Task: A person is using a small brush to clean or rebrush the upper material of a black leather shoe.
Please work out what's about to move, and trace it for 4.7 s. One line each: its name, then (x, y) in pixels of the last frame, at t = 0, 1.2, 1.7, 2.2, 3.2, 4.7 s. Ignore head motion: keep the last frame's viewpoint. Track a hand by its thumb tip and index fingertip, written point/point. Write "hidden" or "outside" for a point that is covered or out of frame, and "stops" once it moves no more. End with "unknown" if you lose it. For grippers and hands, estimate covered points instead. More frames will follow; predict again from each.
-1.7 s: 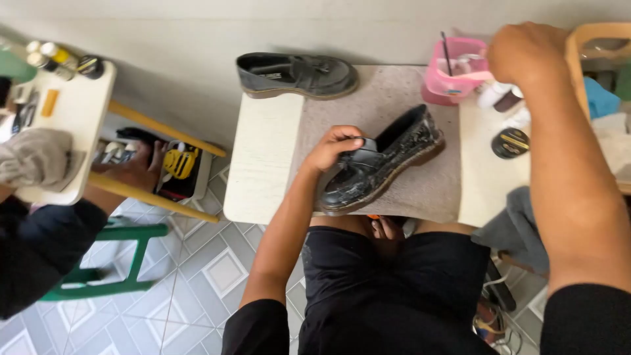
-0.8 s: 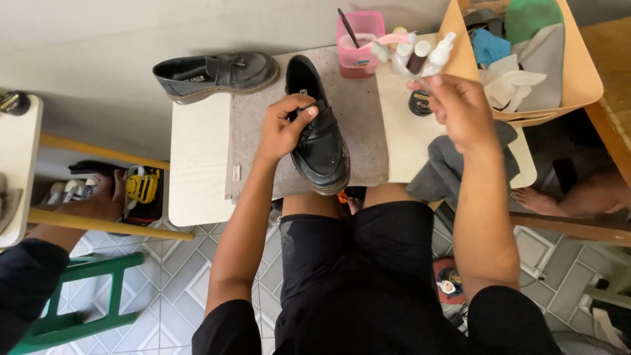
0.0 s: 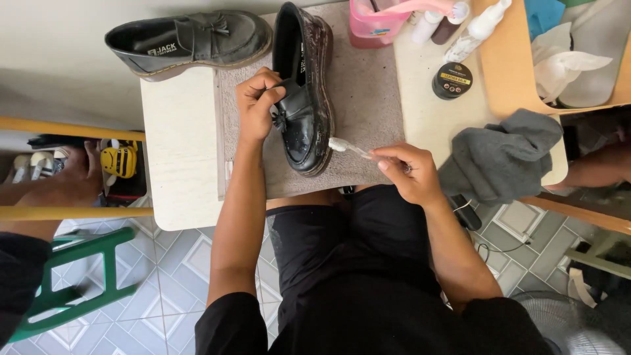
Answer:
black leather tassel loafer: (303, 92) (302, 90) (301, 91) (298, 90) (300, 89) (318, 95)
clear-handled toothbrush: (361, 152) (343, 147) (347, 142) (350, 138) (334, 166) (364, 164)
left hand: (284, 87)/(277, 100) (283, 87)/(277, 100) (281, 87)/(274, 100) (275, 88)/(269, 101) (274, 89)/(270, 101) (312, 98)/(307, 99)
right hand: (378, 161)/(370, 152) (364, 161)/(357, 149) (366, 153)/(359, 142) (366, 148)/(361, 137) (353, 167)/(346, 159) (377, 172)/(374, 162)

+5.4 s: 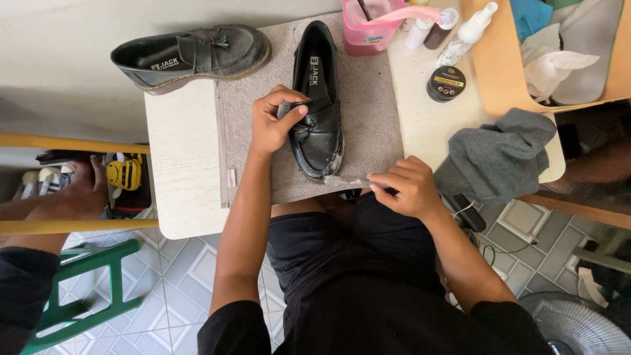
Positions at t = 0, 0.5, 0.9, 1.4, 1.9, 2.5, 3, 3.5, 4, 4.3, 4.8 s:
black leather tassel loafer: (317, 103) (316, 102) (315, 102) (317, 102) (316, 102) (313, 102) (299, 100) stops
clear-handled toothbrush: (357, 181) (354, 180) (344, 184) (349, 180) (363, 169) (365, 161) (350, 130) (343, 141) (345, 130) (346, 129) (346, 138)
left hand: (309, 107)/(306, 104) (307, 107)/(305, 104) (309, 108)/(305, 104) (309, 108)/(306, 104) (308, 107)/(306, 104) (299, 104)/(296, 110) (265, 104)/(271, 107) (267, 106)/(274, 107) (265, 106)/(273, 107) stops
right hand: (373, 183)/(367, 177) (370, 182)/(364, 175) (360, 186)/(353, 180) (364, 183)/(357, 176) (378, 174)/(373, 166) (381, 163)/(376, 158) (365, 140)/(361, 132) (357, 144)/(352, 137) (360, 139)/(354, 130) (360, 138)/(355, 131) (359, 141)/(355, 135)

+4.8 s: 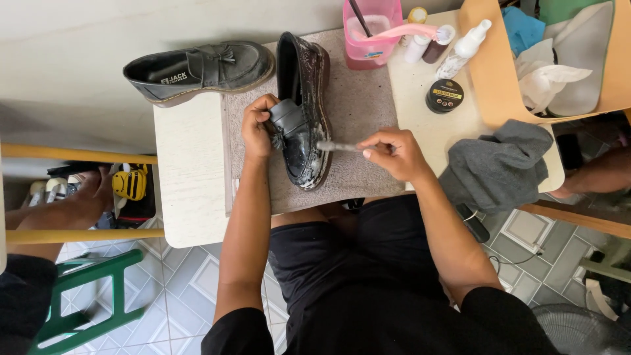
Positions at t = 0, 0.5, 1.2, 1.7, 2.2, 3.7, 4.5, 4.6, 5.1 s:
black leather tassel loafer: (303, 111) (301, 112) (292, 111) (294, 111) (294, 105) (319, 118) (325, 115) stops
clear-handled toothbrush: (350, 148) (339, 117) (326, 116) (321, 106) (330, 112) hidden (363, 169) (364, 155) (368, 159)
left hand: (267, 116)/(276, 117) (263, 115)/(271, 119) (251, 112)/(258, 116) (258, 113)/(261, 115) (267, 102)/(266, 111) (324, 107)/(316, 117) (321, 139)/(326, 110) (322, 138)/(324, 112) (323, 128)/(309, 108)
right hand: (362, 151)/(358, 145) (356, 123)/(349, 119) (343, 115)/(336, 112) (340, 110)/(335, 106) (346, 115)/(342, 113) (430, 15)/(432, 25) (385, 164)/(374, 160) (384, 161)/(373, 156) (388, 167)/(380, 162)

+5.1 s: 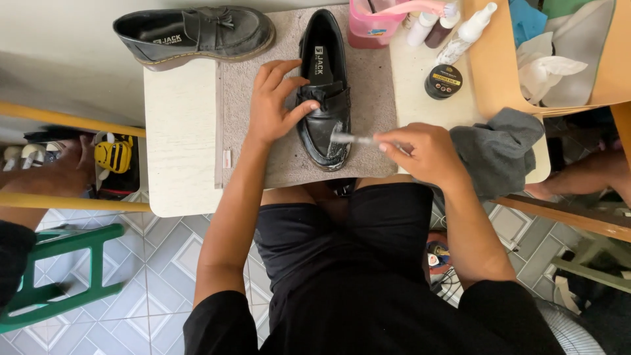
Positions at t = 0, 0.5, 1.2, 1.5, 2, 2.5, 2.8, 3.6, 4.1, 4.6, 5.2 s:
clear-handled toothbrush: (363, 140) (366, 146) (352, 128) (344, 141) (340, 139) (351, 137) (352, 152) (334, 137) (356, 160) (352, 139) (365, 142)
left hand: (320, 103)/(308, 82) (318, 103)/(310, 81) (315, 101)/(302, 61) stops
right hand: (383, 149)/(374, 143) (388, 146)/(381, 135) (369, 139)/(362, 133) (363, 137)/(356, 134) (359, 138)/(351, 135) (367, 148)/(359, 144) (372, 152)/(365, 143) (353, 143)/(348, 135) (377, 163)/(371, 153) (365, 155)/(360, 146) (380, 159)/(374, 150)

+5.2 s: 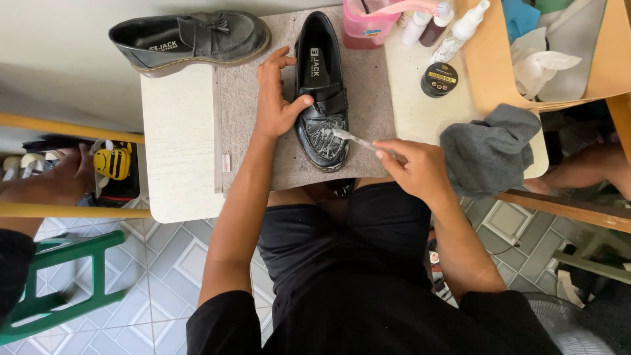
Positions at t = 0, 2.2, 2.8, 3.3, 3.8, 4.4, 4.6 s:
black leather tassel loafer: (320, 93) (298, 102) (295, 105) (307, 106) stops
clear-handled toothbrush: (363, 143) hidden (414, 10) (365, 107) (321, 148) (331, 141) (319, 158)
left hand: (311, 101)/(297, 62) (250, 91)/(248, 76) (272, 151)/(240, 116) (308, 164)/(272, 159) (313, 167)/(277, 157) (308, 170)/(278, 160) (307, 171)/(277, 160)

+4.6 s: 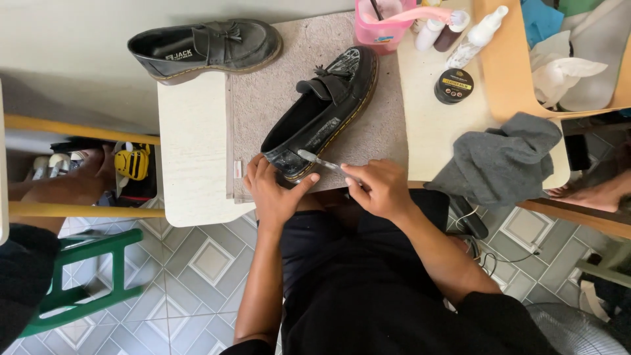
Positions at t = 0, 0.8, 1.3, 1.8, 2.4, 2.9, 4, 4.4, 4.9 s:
clear-handled toothbrush: (329, 166) (332, 163) (330, 159) (323, 155) (319, 164) (310, 165) (340, 153) (345, 146) (354, 140)
right hand: (354, 172)/(349, 161) (357, 170)/(352, 159) (355, 167)/(349, 157) (346, 170)/(340, 157) (346, 172)/(339, 161) (337, 174)/(329, 161) (356, 175)/(350, 163) (362, 168)/(358, 156) (375, 155)/(370, 144)

